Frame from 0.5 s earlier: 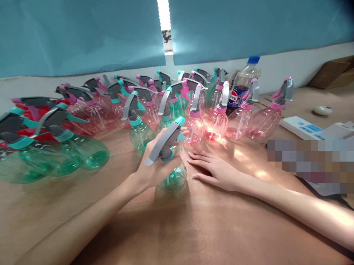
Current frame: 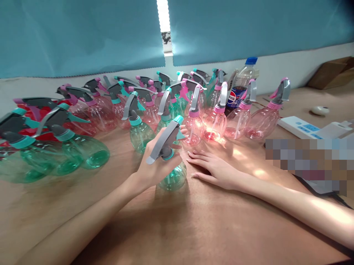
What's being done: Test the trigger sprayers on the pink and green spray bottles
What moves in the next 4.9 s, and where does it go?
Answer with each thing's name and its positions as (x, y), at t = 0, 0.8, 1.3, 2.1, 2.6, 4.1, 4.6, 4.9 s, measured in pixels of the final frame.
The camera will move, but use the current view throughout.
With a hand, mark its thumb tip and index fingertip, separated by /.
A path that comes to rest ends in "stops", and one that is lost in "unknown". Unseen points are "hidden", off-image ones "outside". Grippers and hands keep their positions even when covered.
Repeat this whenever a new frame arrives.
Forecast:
green spray bottle: (170, 165) (169, 166) (169, 168) (115, 159) (112, 145) (113, 141) stops
green spray bottle: (139, 130) (139, 130) (139, 130) (139, 130) (139, 130) (142, 140) (148, 173) (171, 183)
left hand: (182, 153)/(183, 134) (180, 154)/(178, 128) (183, 163)/(172, 132) (94, 198)/(101, 190) (96, 194)/(103, 189) (117, 182)/(122, 177) (153, 165)/(136, 134) (187, 163)/(179, 146)
right hand: (193, 177)/(187, 161) (193, 181)/(184, 160) (172, 193)/(173, 158) (108, 174)/(116, 146) (105, 156)/(117, 129) (135, 142)/(145, 130) (140, 182)/(153, 159) (158, 201)/(172, 171)

